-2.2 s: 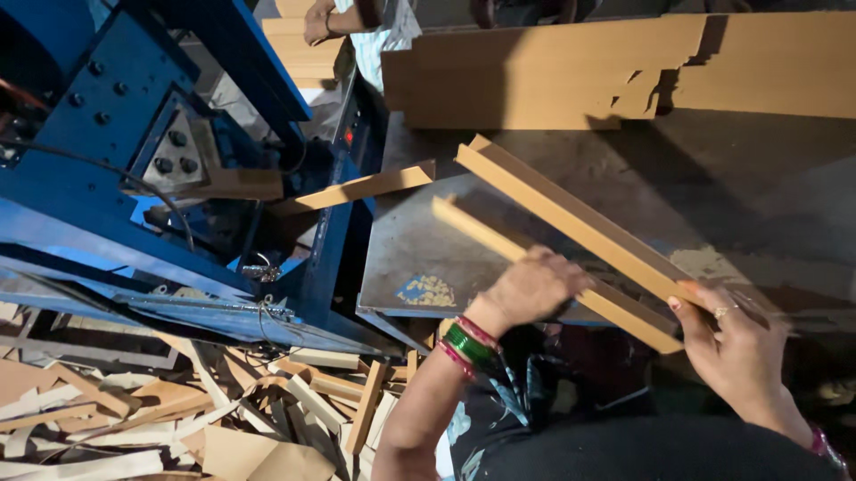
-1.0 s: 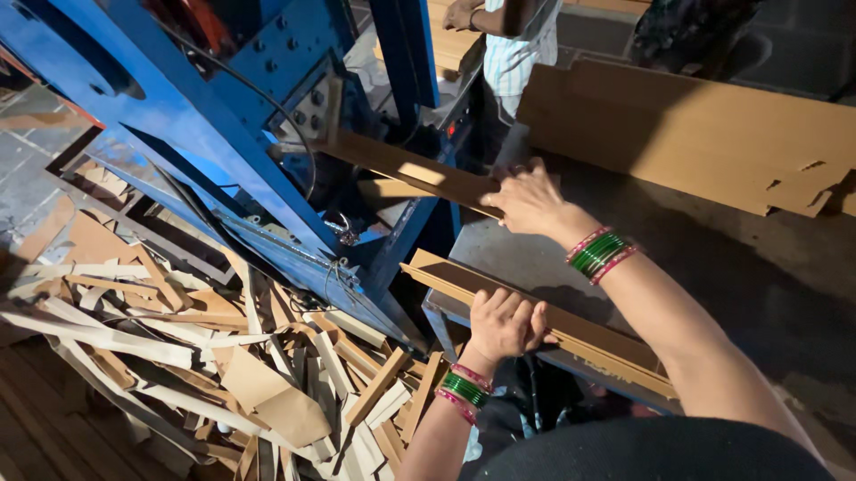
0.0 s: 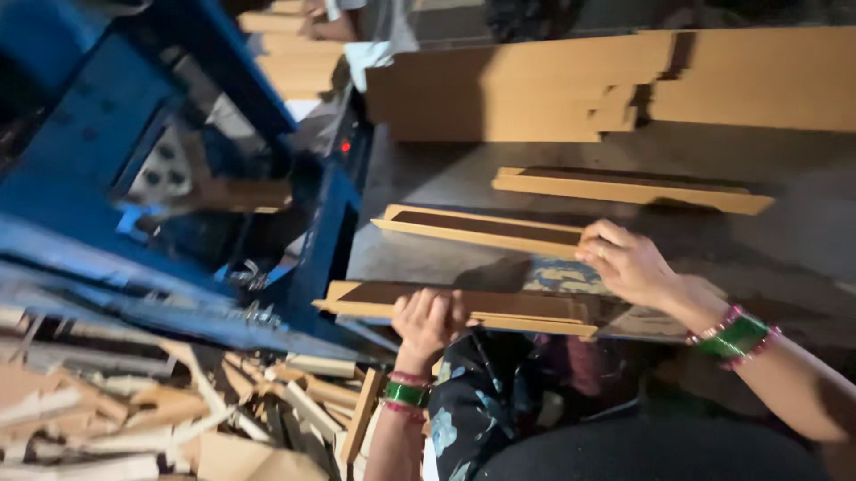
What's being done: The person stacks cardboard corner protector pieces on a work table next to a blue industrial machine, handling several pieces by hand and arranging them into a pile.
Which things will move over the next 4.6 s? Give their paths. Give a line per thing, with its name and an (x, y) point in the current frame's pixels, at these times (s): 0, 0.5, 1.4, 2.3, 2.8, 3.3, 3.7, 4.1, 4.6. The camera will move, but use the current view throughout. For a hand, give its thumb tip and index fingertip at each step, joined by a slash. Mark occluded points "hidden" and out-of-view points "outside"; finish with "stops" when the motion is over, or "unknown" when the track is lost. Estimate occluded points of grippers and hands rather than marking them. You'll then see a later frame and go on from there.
stack of brown cardboard corner protectors: (455, 309) (464, 319) (457, 313) (457, 321) (516, 188) (514, 119) outside outside (812, 29)
brown cardboard corner protector: (243, 195) (243, 195) (243, 195) (385, 284) hidden hidden hidden hidden hidden
left hand: (461, 297)/(446, 301) (472, 301)/(448, 311) (457, 309)/(436, 291) (448, 302)/(431, 292) (437, 200)/(455, 215) (528, 251)/(519, 238) (544, 260)/(550, 249) (553, 257)/(564, 238) (553, 287)/(555, 249)
right hand: (585, 260)/(584, 255) (595, 264)/(597, 235) (488, 300)/(481, 289) (525, 264)/(516, 250) (574, 257)/(656, 181) (529, 206)/(552, 137) outside outside (743, 75)/outside

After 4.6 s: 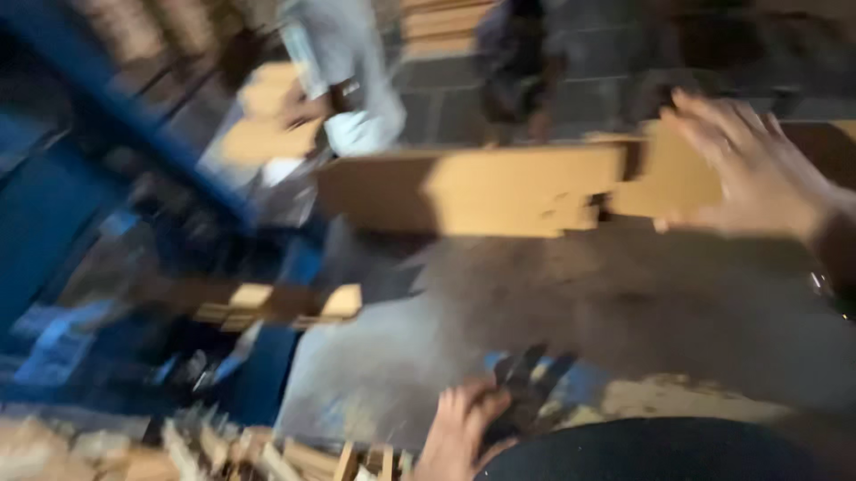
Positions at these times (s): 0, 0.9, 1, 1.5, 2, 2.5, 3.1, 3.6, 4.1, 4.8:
stack of brown cardboard corner protectors: (274, 305) (421, 366) (456, 383) (419, 400) (394, 407) (417, 410) (418, 401) (426, 407) (429, 415) (424, 407)
brown cardboard corner protector: hidden (58, 439) (58, 439) (58, 439) (58, 439) (146, 398) hidden hidden hidden hidden
brown cardboard corner protector: hidden hidden hidden hidden hidden hidden outside outside (95, 412) hidden
left hand: (493, 435)/(492, 394) (454, 427)/(463, 392) (489, 458)/(502, 425) (283, 430)/(291, 411) (322, 447)/(311, 442) (324, 450)/(315, 440) (328, 451)/(293, 434) (336, 452)/(325, 468) (338, 448)/(328, 462) (343, 460)/(324, 453)
right hand: (666, 227)/(667, 122) outside/(629, 415) (578, 473)/(593, 395) (510, 412)/(511, 392) (437, 451)/(445, 395) (309, 386)/(296, 336) (466, 446)/(452, 418) (368, 424)/(347, 362) (304, 382)/(288, 321) (470, 454)/(450, 422)

